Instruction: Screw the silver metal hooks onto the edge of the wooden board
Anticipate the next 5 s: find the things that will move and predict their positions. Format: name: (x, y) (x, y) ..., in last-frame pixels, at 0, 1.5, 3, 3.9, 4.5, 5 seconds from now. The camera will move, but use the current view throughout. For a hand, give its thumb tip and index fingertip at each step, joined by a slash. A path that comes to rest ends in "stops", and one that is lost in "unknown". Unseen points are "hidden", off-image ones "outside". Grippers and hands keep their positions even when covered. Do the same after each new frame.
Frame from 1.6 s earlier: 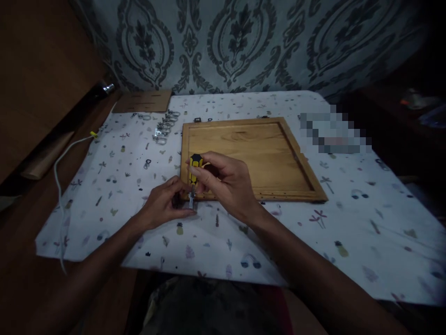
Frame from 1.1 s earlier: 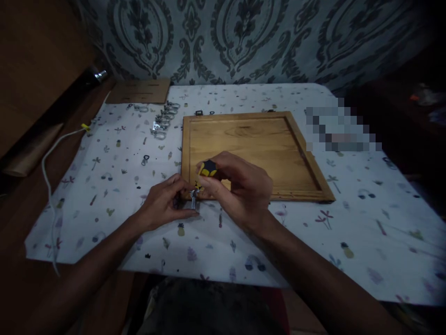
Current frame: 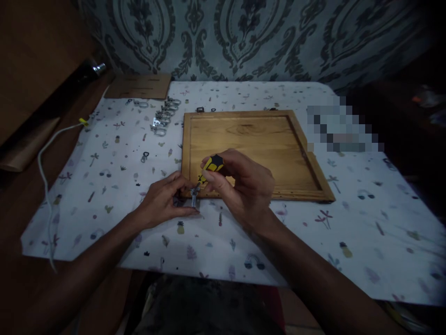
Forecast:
right hand: (199, 171)/(206, 170) (198, 177)/(202, 168) (188, 185)/(204, 175) (206, 171)/(212, 172) (197, 171)/(209, 170) (191, 177)/(196, 173)

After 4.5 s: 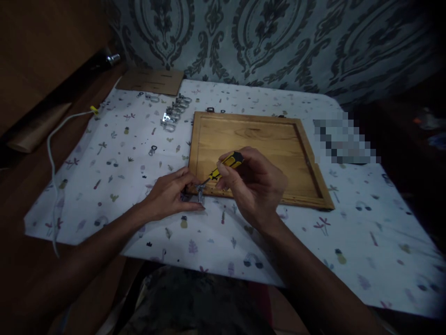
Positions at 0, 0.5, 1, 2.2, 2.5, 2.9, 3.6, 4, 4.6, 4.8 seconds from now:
yellow and black screwdriver: (220, 170) (216, 170) (222, 173) (220, 175) (216, 171) (219, 171) (233, 154) (234, 150) stops
left hand: (205, 208)/(199, 187) (203, 207)/(199, 187) (205, 207)/(199, 188) (206, 207)/(198, 188) (205, 208)/(197, 188) (205, 208)/(197, 189) (203, 206)/(202, 184) (152, 124)/(158, 120) (148, 104)/(156, 101) (147, 104)/(156, 105)
right hand: (212, 166)/(222, 167) (208, 171)/(209, 168) (212, 172)/(221, 173) (202, 180)/(214, 177) (204, 177)/(208, 170) (200, 177)/(214, 179) (233, 146)/(228, 156) (244, 136)/(234, 144) (239, 138)/(239, 148) (239, 138)/(239, 148)

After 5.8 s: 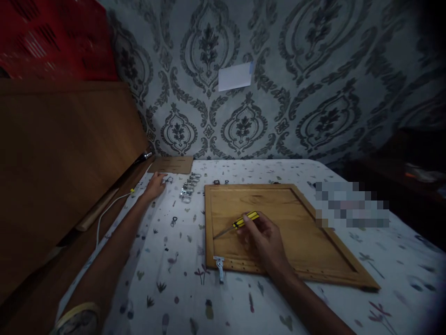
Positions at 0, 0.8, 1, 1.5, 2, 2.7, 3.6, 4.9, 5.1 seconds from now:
yellow and black screwdriver: (238, 224) (238, 223) (238, 223) (247, 227) (289, 274) (265, 294) (289, 269) stops
silver metal hook: (168, 180) (169, 177) (169, 177) (179, 182) (251, 265) (249, 287) (241, 283) (241, 280) (241, 277)
left hand: (163, 184)/(168, 176) (170, 177)/(169, 178) (168, 176)/(169, 177) (180, 180)/(180, 182) (234, 250)/(241, 253) (239, 272)/(247, 276) (231, 263)/(241, 264) (226, 255)/(231, 257) (226, 257)/(229, 258)
right hand: (240, 213)/(244, 221) (242, 212)/(244, 221) (241, 212)/(244, 221) (248, 210)/(245, 218) (252, 257)/(248, 251) (237, 292)/(243, 299) (251, 294)/(238, 285) (236, 291)/(239, 298) (236, 288)/(238, 295)

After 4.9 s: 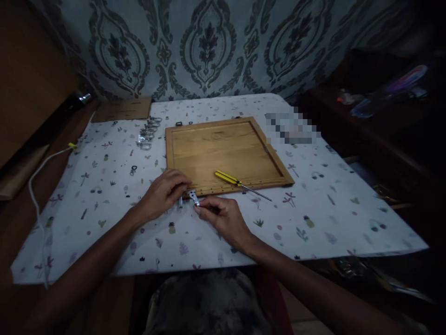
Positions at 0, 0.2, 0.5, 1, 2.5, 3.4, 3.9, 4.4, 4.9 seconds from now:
yellow and black screwdriver: (238, 183) (238, 183) (238, 183) (238, 183) (238, 183) (238, 183) (238, 183) (236, 181) (232, 168)
left hand: (185, 185)/(191, 186) (185, 187)/(190, 187) (187, 188)/(191, 191) (191, 190)/(192, 191) (191, 189)/(188, 193) stops
right hand: (193, 208)/(196, 213) (193, 207)/(196, 211) (192, 207)/(194, 210) (193, 207)/(193, 211) (193, 206)/(192, 213) (202, 201)/(193, 200) (203, 200)/(195, 198) (235, 184)/(234, 174) (215, 166)/(220, 173)

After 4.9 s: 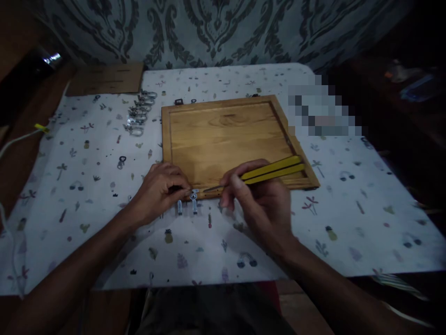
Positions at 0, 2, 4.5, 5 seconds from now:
yellow and black screwdriver: (255, 175) (231, 176) (229, 185) (235, 182)
left hand: (191, 189)/(187, 196) (86, 132)/(87, 136) (91, 124)/(91, 127) (147, 160)/(146, 161)
right hand: (231, 172)/(234, 178) (206, 182)/(207, 187) (210, 189)/(211, 192) (210, 186)/(211, 188)

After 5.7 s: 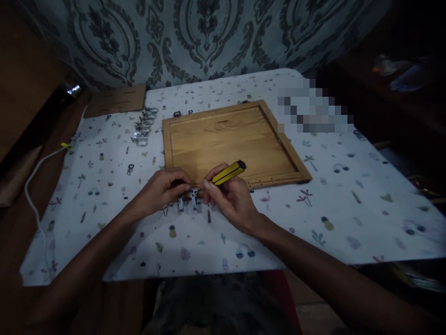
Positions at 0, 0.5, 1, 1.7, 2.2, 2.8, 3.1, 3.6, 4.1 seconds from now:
left hand: (191, 186)/(191, 190) (192, 188)/(190, 194) (193, 189)/(190, 192) (194, 186)/(193, 190) (178, 169)/(174, 176) (113, 149)/(117, 152) (110, 131)/(113, 127) (117, 138)/(123, 136) (113, 137)/(113, 138)

